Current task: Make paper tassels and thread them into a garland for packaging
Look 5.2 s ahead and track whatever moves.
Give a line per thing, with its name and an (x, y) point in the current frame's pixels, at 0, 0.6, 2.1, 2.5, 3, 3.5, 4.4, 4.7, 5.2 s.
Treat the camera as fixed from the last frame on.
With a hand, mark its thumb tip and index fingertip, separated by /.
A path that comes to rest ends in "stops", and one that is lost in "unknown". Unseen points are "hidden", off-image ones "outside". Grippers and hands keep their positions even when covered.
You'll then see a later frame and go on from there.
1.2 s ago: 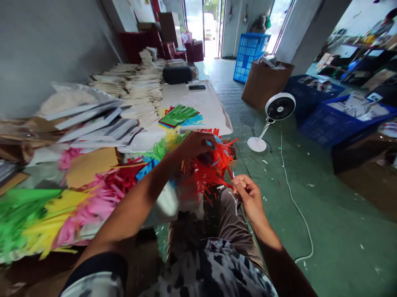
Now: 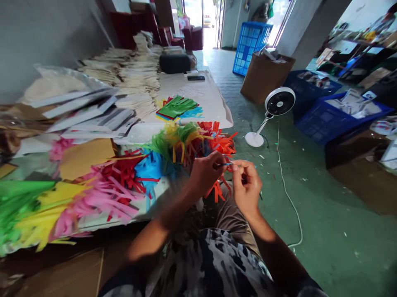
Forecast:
white garland string: (230, 165) (232, 170) (224, 170) (221, 166) (222, 163) (222, 162) (221, 167) (228, 171) (227, 171)
orange paper tassel: (218, 188) (216, 191) (211, 191) (209, 189) (210, 190) (210, 190) (212, 192) (214, 192) (215, 193)
blue paper tassel: (218, 165) (221, 166) (211, 169) (208, 166) (212, 167) (212, 167) (209, 172) (212, 173) (214, 173)
left hand: (225, 165)/(223, 165) (222, 163)/(225, 161) (217, 169)/(213, 167) (210, 160)/(207, 162) (215, 164)/(213, 166) (214, 164)/(212, 165) (218, 172)/(210, 169) (218, 174)/(216, 169) (219, 175)/(220, 167)
right hand: (236, 167)/(233, 164) (231, 164)/(228, 167) (219, 165)/(218, 167) (224, 162)/(222, 170) (226, 161)/(224, 166) (227, 160)/(226, 166) (222, 166)/(220, 161) (220, 171)/(218, 169) (223, 171)/(222, 174)

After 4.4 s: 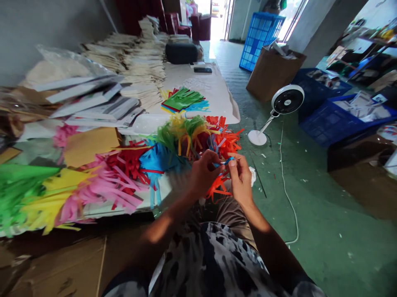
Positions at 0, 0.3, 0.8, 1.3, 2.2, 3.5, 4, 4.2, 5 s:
white garland string: (228, 162) (235, 166) (235, 167) (243, 160) (247, 158) (242, 163) (238, 164) (237, 167) (225, 160)
orange paper tassel: (218, 186) (220, 187) (222, 188) (228, 186) (229, 184) (228, 189) (224, 186) stops
blue paper tassel: (218, 166) (221, 167) (222, 168) (225, 172) (205, 185) (204, 189) (206, 193) (206, 192) (202, 197)
red paper tassel: hidden hidden hidden (208, 148) (212, 150) (213, 149) (213, 151) (212, 151) (209, 161)
left hand: (224, 167)/(217, 163) (224, 169)/(223, 164) (225, 170)/(228, 162) (233, 179)/(229, 177) (205, 154)/(205, 156) (207, 123)/(210, 121) (233, 163)/(230, 168) (231, 165)/(229, 163) (218, 159)/(215, 160)
right hand: (230, 162)/(228, 156) (228, 166)/(225, 164) (231, 166)/(229, 169) (242, 158)/(242, 161) (247, 156)/(247, 160) (243, 161)/(241, 166) (232, 159)/(230, 159) (230, 158)/(228, 162) (227, 159)/(224, 152)

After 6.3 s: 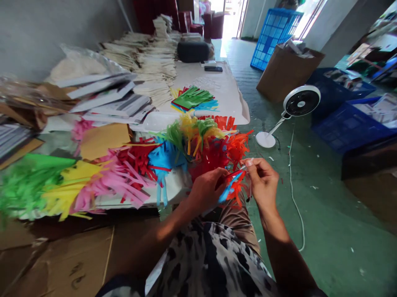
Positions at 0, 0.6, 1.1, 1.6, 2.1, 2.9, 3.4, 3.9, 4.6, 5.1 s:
white garland string: (247, 165) (250, 161) (243, 162) (242, 163) (237, 163) (236, 165) (238, 165) (237, 166) (238, 166) (236, 152)
red paper tassel: (208, 172) (213, 191) (206, 191) (204, 192) (202, 194) (203, 193) (203, 195) (201, 197) (201, 195) (201, 193)
pink paper tassel: hidden hidden hidden hidden hidden hidden (199, 144) (188, 126) (189, 116) (199, 169)
left hand: (226, 183)/(229, 177) (220, 157)/(215, 154) (201, 142)/(207, 145) (173, 131)/(178, 134) (188, 141)/(185, 142) (195, 141)/(198, 141) (197, 148)/(199, 149) (184, 114)/(183, 111) (186, 89)/(179, 87) (221, 156)/(219, 153)
right hand: (246, 161)/(244, 165) (249, 160)/(250, 170) (241, 161)/(241, 172) (240, 162)/(239, 172) (236, 164)/(237, 174) (236, 165)/(239, 176) (237, 166)/(239, 178) (235, 167)/(241, 179) (236, 166)/(237, 176) (231, 154)/(228, 158)

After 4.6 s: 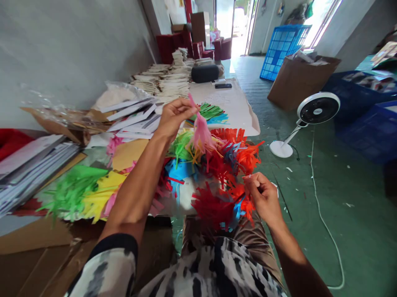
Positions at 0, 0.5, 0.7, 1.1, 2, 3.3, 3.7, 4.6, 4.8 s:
white garland string: (249, 177) (246, 164) (244, 169) (241, 169) (238, 171) (240, 161) (236, 161) (246, 163) (246, 160)
orange paper tassel: (247, 205) (244, 198) (243, 200) (241, 200) (239, 201) stops
blue paper tassel: (238, 211) (231, 204) (231, 206) (230, 206) (228, 207) (225, 203) (222, 204) (224, 201) (224, 199)
red paper tassel: (213, 206) (212, 203) (212, 205) (213, 207) (211, 210) (212, 202) (207, 205) stops
pink paper tassel: (201, 132) (211, 180) (222, 179) (223, 180) (223, 179) (223, 179) (209, 189) (212, 186) (212, 186)
yellow paper tassel: (203, 147) (203, 147) (203, 147) (203, 147) (203, 147) (203, 147) (203, 149) (198, 158) (197, 159)
left hand: (199, 110)/(192, 108) (231, 167)/(229, 165) (236, 173)/(236, 171) (233, 170)/(234, 170) (230, 169)/(228, 169) (222, 172)/(224, 174) (198, 151)/(199, 153) (212, 142)/(209, 142) (214, 146)/(209, 141)
right hand: (247, 177)/(249, 187) (242, 165)/(239, 169) (238, 165)/(237, 166) (236, 166)/(233, 170) (230, 170)/(235, 151) (239, 164)/(239, 166) (236, 165)/(236, 167) (244, 167)/(245, 168) (243, 165)/(243, 166)

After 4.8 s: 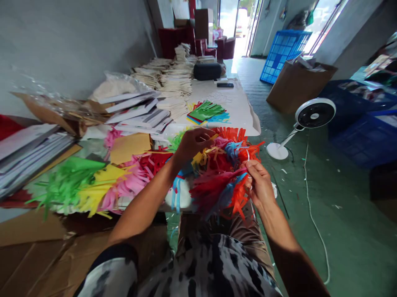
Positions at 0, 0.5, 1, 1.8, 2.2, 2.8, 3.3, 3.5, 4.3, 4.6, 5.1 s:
white garland string: (249, 158) (239, 162) (236, 162) (233, 162) (235, 164) (235, 166) (229, 163) (233, 161) stops
blue paper tassel: (226, 196) (227, 195) (226, 197) (227, 201) (227, 201) (227, 203) stops
pink paper tassel: (215, 183) (215, 188) (214, 190) (212, 192) (213, 193) (214, 198) (213, 200) (212, 200) (210, 203) (210, 203) (211, 200)
yellow paper tassel: (200, 156) (216, 173) (215, 175) (219, 174) (222, 174) (211, 161) (210, 172) (210, 176) stops
green paper tassel: (177, 141) (177, 141) (177, 141) (177, 141) (177, 141) (177, 141) (177, 141) (177, 141) (168, 132) (152, 142) (183, 140)
yellow and green paper tassels: hidden hidden hidden hidden hidden hidden (192, 137) (192, 137) (187, 145) (164, 156) (168, 152)
left hand: (218, 143)/(213, 139) (236, 164)/(229, 162) (232, 159)/(228, 160) (232, 156)/(228, 158) (233, 162)/(229, 163) (231, 168)/(225, 168) (225, 177)/(223, 176) (189, 162)/(195, 163) (139, 105)/(143, 116) (128, 89)/(140, 105) (195, 110)/(197, 114)
right hand: (246, 163)/(246, 165) (236, 161)/(235, 161) (233, 161)/(231, 161) (234, 165)/(233, 169) (235, 164)/(233, 167) (229, 167)/(231, 161) (230, 164)/(229, 168) (234, 160)/(233, 166) stops

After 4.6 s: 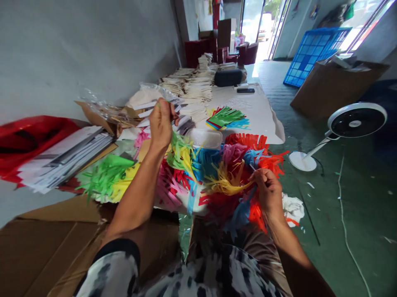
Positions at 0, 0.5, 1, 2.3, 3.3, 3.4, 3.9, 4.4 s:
red paper tassel: (221, 204) (221, 203) (227, 206) (229, 210) stops
yellow paper tassel: (227, 183) (229, 184) (244, 188) hidden (241, 192) (241, 192) (241, 192) (244, 189)
green paper tassel: (178, 147) (205, 147) (220, 170) (221, 171) (220, 172) stops
left hand: (162, 100)/(169, 113) (220, 118)/(220, 121) (255, 172)/(251, 174) (251, 172)/(249, 176) (245, 167)/(246, 169) (245, 165)/(246, 168) (246, 167)/(245, 168) (251, 177)/(251, 176)
right hand: (257, 172)/(254, 178) (257, 172)/(255, 177) (261, 167)/(259, 171) (257, 172)/(254, 175) (253, 173)/(251, 178) (253, 173)/(251, 177) (252, 173)/(250, 180) (254, 174)/(253, 170)

